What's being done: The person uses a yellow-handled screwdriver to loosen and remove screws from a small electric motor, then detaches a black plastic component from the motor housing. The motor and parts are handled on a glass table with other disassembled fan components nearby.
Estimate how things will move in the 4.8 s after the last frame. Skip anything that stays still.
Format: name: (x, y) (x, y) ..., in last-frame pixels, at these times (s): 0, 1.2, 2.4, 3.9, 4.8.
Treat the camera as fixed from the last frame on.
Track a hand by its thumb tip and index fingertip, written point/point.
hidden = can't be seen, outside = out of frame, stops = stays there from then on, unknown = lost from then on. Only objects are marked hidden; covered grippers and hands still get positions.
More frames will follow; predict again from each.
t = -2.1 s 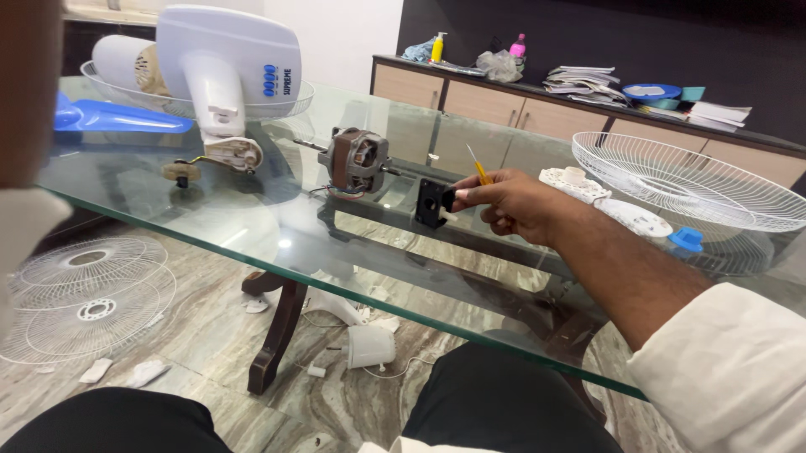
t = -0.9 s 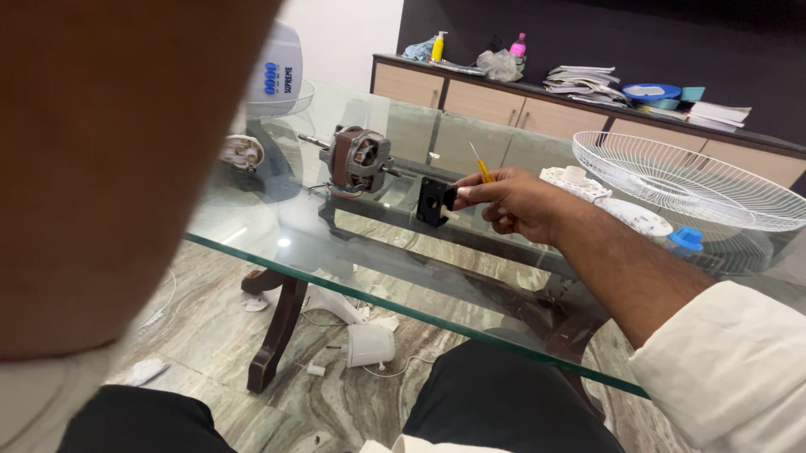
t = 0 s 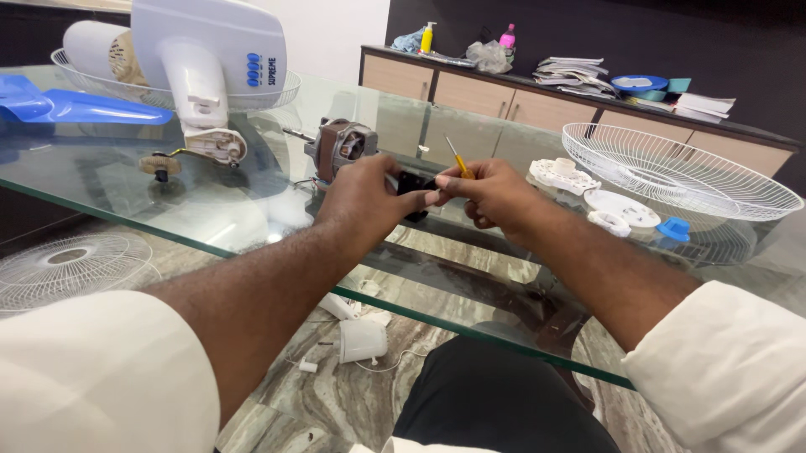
yellow-handled screwdriver: (461, 165) (441, 175) (441, 156) (460, 136) (436, 143)
black plastic gear housing: (414, 193) (402, 185) (395, 171) stops
left hand: (434, 202)/(399, 189) (409, 183)/(389, 187) (388, 166)/(379, 172) (389, 165)/(380, 170) (393, 171)/(381, 175)
right hand: (443, 180)/(438, 187) (416, 199)/(430, 194) (454, 151)/(457, 152) (479, 122)/(488, 140) (454, 156)/(444, 147)

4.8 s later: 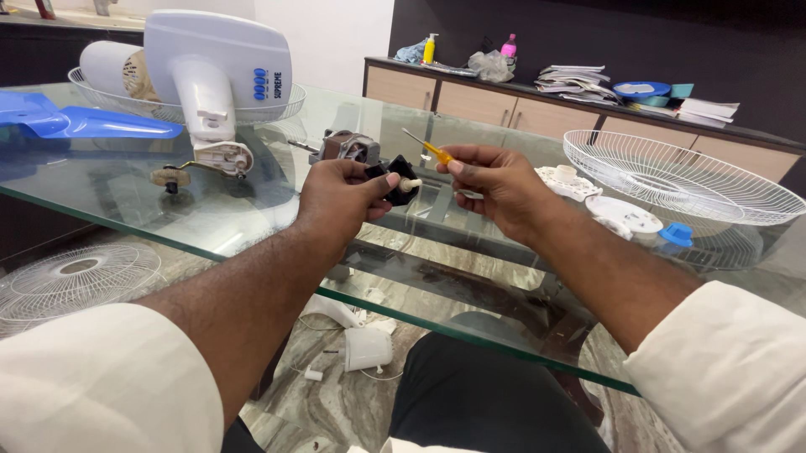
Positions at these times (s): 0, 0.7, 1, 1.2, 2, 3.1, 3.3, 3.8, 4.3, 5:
yellow-handled screwdriver: (436, 151) (426, 171) (428, 165) (429, 172) (442, 162) (572, 158) (585, 163) (596, 166) (614, 150) (465, 211)
black plastic gear housing: (398, 181) (401, 191) (402, 192) (403, 193) (411, 201) (544, 201) (563, 205) (573, 206) stops
left hand: (393, 179)/(383, 182) (402, 186)/(386, 186) (404, 189)/(389, 185) (406, 192)/(386, 186) (411, 203)/(395, 183) (407, 200)/(398, 193) (406, 202)/(399, 196) (406, 200)/(400, 195) (404, 198)/(398, 194) (359, 181)/(308, 149)
right hand: (454, 163)/(444, 155) (417, 188)/(429, 201) (418, 186)/(432, 202) (415, 200)/(427, 196) (426, 186)/(430, 192) (558, 193)/(567, 193) (575, 196)/(583, 197) (588, 198)/(597, 197) (590, 176)/(610, 184) (456, 233)/(470, 237)

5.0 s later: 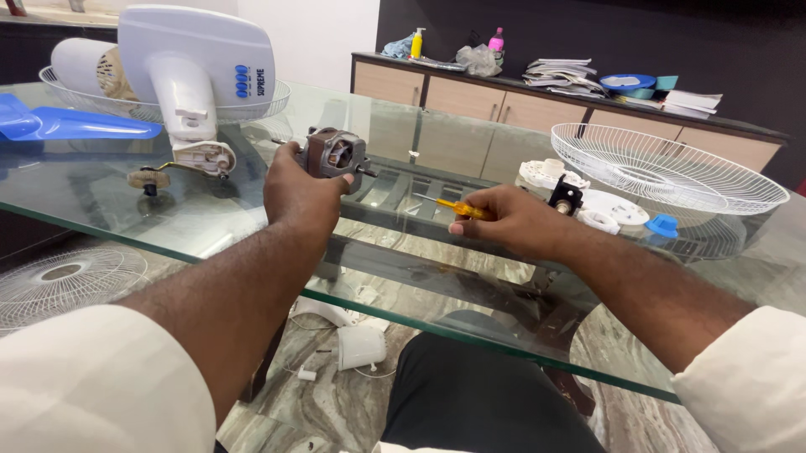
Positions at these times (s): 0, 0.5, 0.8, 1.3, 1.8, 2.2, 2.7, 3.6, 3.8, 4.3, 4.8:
yellow-handled screwdriver: (458, 208) (456, 207) (457, 206) (452, 184) (467, 175) (471, 168) (427, 146) (456, 174) (480, 168) (512, 156) (485, 161)
small metal electric motor: (336, 156) (346, 154) (355, 154) (361, 153) (360, 156) (360, 156) (368, 155) (419, 147) (458, 145) (502, 141) (504, 134)
left hand: (351, 179)/(299, 148) (361, 184)/(333, 155) (368, 183)/(327, 141) (361, 184)/(330, 136) (336, 188)/(322, 146) (327, 184)/(329, 155) (340, 195)/(342, 149) (349, 192)/(347, 155) (351, 189)/(347, 153) stops
right hand: (450, 230)/(464, 234) (452, 227)/(465, 233) (452, 226)/(469, 234) (465, 191)/(467, 206) (473, 193)/(474, 189) (444, 184)/(447, 195) (407, 160)/(406, 175) (444, 156)/(428, 169) (473, 151)/(459, 163) (518, 145)/(498, 153) (471, 129)/(476, 149)

